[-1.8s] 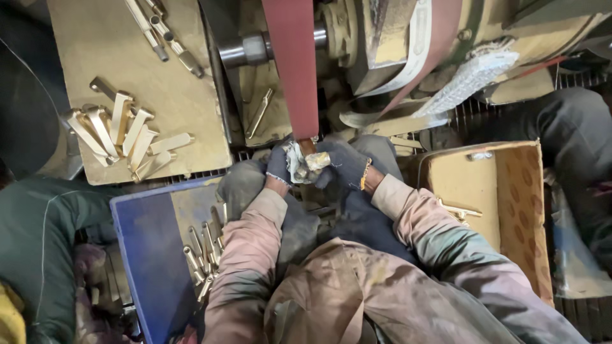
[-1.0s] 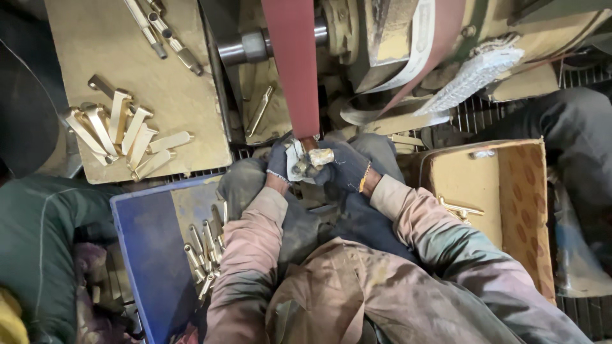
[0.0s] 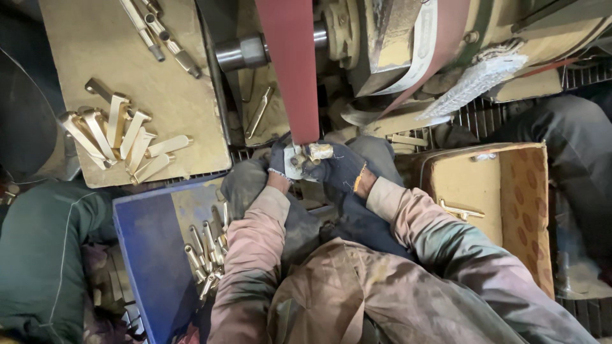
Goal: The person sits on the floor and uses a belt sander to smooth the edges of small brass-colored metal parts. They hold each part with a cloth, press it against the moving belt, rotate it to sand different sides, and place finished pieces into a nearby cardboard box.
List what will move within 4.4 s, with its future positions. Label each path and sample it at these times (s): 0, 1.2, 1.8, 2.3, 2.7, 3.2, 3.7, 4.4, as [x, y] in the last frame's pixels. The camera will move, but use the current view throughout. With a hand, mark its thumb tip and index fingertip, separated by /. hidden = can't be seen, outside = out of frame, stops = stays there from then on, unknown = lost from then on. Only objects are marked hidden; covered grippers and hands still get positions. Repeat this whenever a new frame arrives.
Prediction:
grey cloth rag: [294, 162] [292, 239] [299, 255] [297, 237] [297, 231] [294, 192] [291, 156] [291, 155]
flat brass lever handle: [308, 148] [322, 218] [344, 217] [349, 216] [321, 218] [314, 179] [304, 144] [305, 144]
left hand: [291, 137]/[303, 135] [290, 218]/[293, 207] [303, 234]/[307, 218] [302, 218]/[307, 202] [293, 201]/[298, 191] [286, 162]/[294, 159] [282, 138]/[288, 138] [295, 147]/[300, 146]
right hand: [311, 165]/[302, 152] [354, 255]/[330, 229] [362, 227]/[340, 189] [351, 215]/[337, 213] [339, 248]/[332, 240] [332, 209]/[326, 209] [308, 158]/[311, 161] [305, 158]/[309, 165]

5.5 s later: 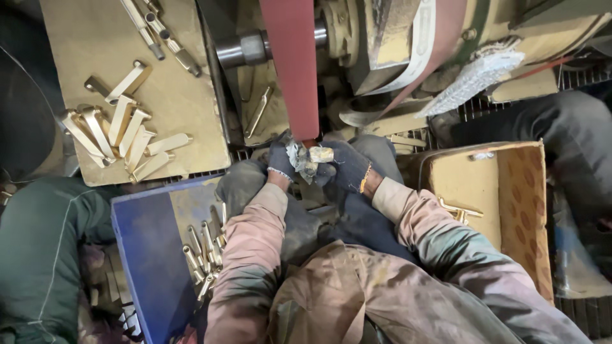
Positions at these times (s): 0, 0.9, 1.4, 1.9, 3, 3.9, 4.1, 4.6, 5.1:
grey cloth rag: [300, 161] [303, 162] [290, 185] [281, 238] [271, 244] [234, 298] [240, 300] [222, 242] [199, 164]
flat brass lever handle: [310, 145] [310, 148] [310, 173] [308, 219] [300, 221] hidden hidden hidden hidden
left hand: [299, 142]/[300, 136] [298, 140]/[304, 139] [279, 156]/[288, 155] [266, 213]/[269, 197] [252, 225]/[256, 210] [204, 289]/[208, 295] [218, 286]/[220, 292] [217, 269]/[212, 273] [191, 137]/[174, 131]
right hand: [314, 166]/[308, 160] [321, 157]/[310, 153] [332, 202]/[317, 201] [343, 240]/[332, 230] [333, 229]/[318, 219] [327, 215]/[315, 207] [327, 215]/[315, 207] [330, 215]/[316, 208] [326, 220]/[314, 209]

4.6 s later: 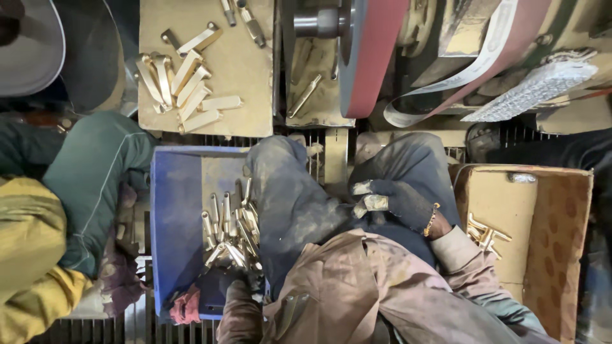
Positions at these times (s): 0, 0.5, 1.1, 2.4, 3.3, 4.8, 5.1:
grey cloth rag: [249, 213] [248, 133] [228, 89] [315, 239] [277, 195] [335, 152] [332, 148]
brass bar with hole and threaded tip: [250, 21] [250, 21] [235, 25] [362, 195] [378, 192] [350, 141] [348, 140]
left hand: [235, 239]/[229, 244] [248, 106]/[234, 98] [249, 59]/[242, 53] [322, 231]/[322, 210] [270, 197]/[264, 174] [331, 129]/[335, 130] [329, 127]/[332, 130]
right hand: [368, 201]/[354, 193] [364, 204]/[352, 193] [370, 213]/[352, 202] [350, 223]/[333, 190] [382, 212]/[361, 197] [353, 165]/[348, 153] [355, 144]/[348, 146]

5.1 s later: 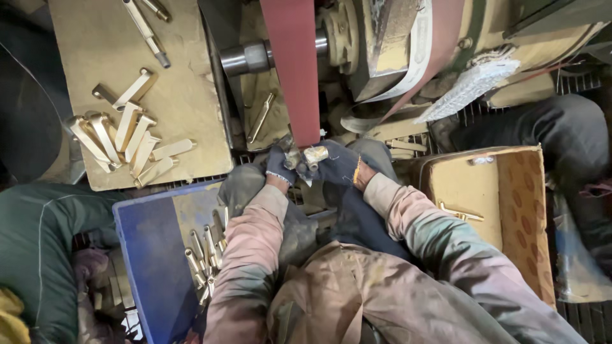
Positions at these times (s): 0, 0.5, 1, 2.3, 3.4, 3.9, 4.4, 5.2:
grey cloth rag: [295, 158] [298, 158] [297, 157] [301, 216] [291, 239] [317, 240] [303, 218] [293, 203]
brass bar with hole and threaded tip: [305, 150] [309, 148] [308, 149] [335, 215] [336, 225] [366, 215] [333, 225] [318, 206]
left hand: [287, 138]/[291, 140] [287, 138]/[295, 137] [291, 138]/[296, 135] [299, 202]/[308, 189] [268, 209]/[264, 186] [316, 238]/[325, 223] [307, 203]/[309, 193] [289, 186]/[297, 170]
right hand: [310, 155]/[304, 159] [314, 174]/[304, 165] [313, 168]/[300, 163] [359, 237]/[338, 227] [374, 222]/[356, 202] [369, 216]/[357, 186] [336, 243]/[323, 226] [337, 248]/[321, 232]

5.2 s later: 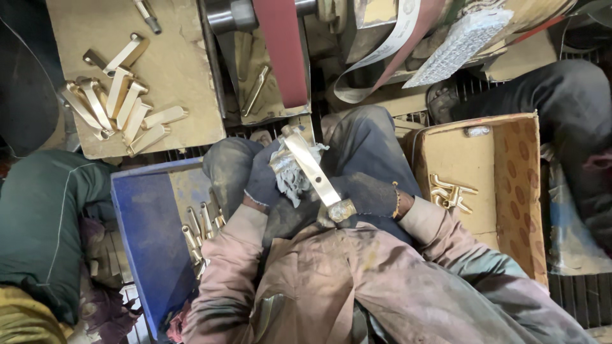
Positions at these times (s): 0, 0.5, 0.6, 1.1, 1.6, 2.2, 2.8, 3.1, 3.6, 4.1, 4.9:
grey cloth rag: [291, 172] [294, 142] [295, 137] [298, 134] [295, 127] [295, 132] [299, 137] [298, 130] [302, 137] [298, 134] [297, 198]
brass bar with hole and threaded tip: [315, 173] [306, 126] [306, 121] [305, 119] [304, 115] [304, 117] [309, 124] [307, 118] [310, 124] [309, 125] [323, 188]
left hand: [287, 154]/[295, 139] [295, 131]/[302, 124] [298, 129]/[305, 119] [299, 123]/[307, 117] [291, 116]/[300, 112] [290, 112]/[300, 107] [293, 118]/[301, 113] [304, 128]/[308, 124] [295, 116]/[303, 112] [293, 120]/[304, 113] [296, 183]/[306, 163]
right hand: [332, 213]/[317, 198] [318, 147]/[309, 149] [311, 137]/[307, 142] [305, 124]/[301, 130] [303, 126]/[300, 134] [305, 119]/[300, 124] [312, 121]/[300, 124] [309, 120]/[297, 125] [315, 124]/[302, 122] [314, 145]/[307, 148] [359, 219]/[344, 216]

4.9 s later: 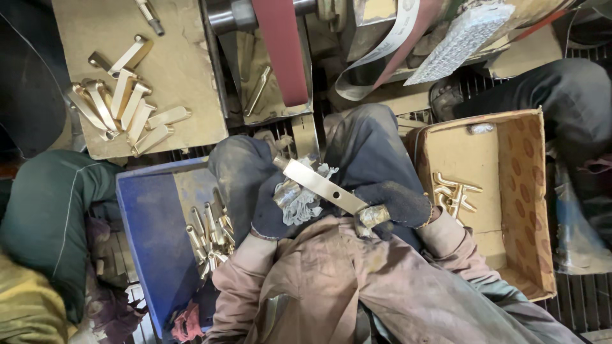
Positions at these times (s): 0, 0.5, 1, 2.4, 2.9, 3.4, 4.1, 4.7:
grey cloth rag: [301, 199] [302, 196] [306, 172] [304, 134] [289, 150] [282, 180] [272, 189] [204, 242]
brass bar with hole and threaded tip: [326, 188] [327, 186] [324, 156] [312, 115] [303, 129] [302, 157] [293, 163] [186, 212]
left hand: [300, 183]/[309, 163] [302, 184]/[310, 167] [300, 145]/[312, 140] [305, 122]/[313, 119] [278, 127]/[291, 121] [272, 158]/[285, 144] [265, 173]/[268, 158] [156, 252]/[173, 226]
right hand: [362, 219]/[347, 216] [361, 218]/[346, 213] [346, 193]/[335, 196] [315, 117]/[307, 124] [325, 145]/[319, 141] [343, 159]/[339, 167] [348, 158]/[337, 148] [349, 156]/[334, 147]

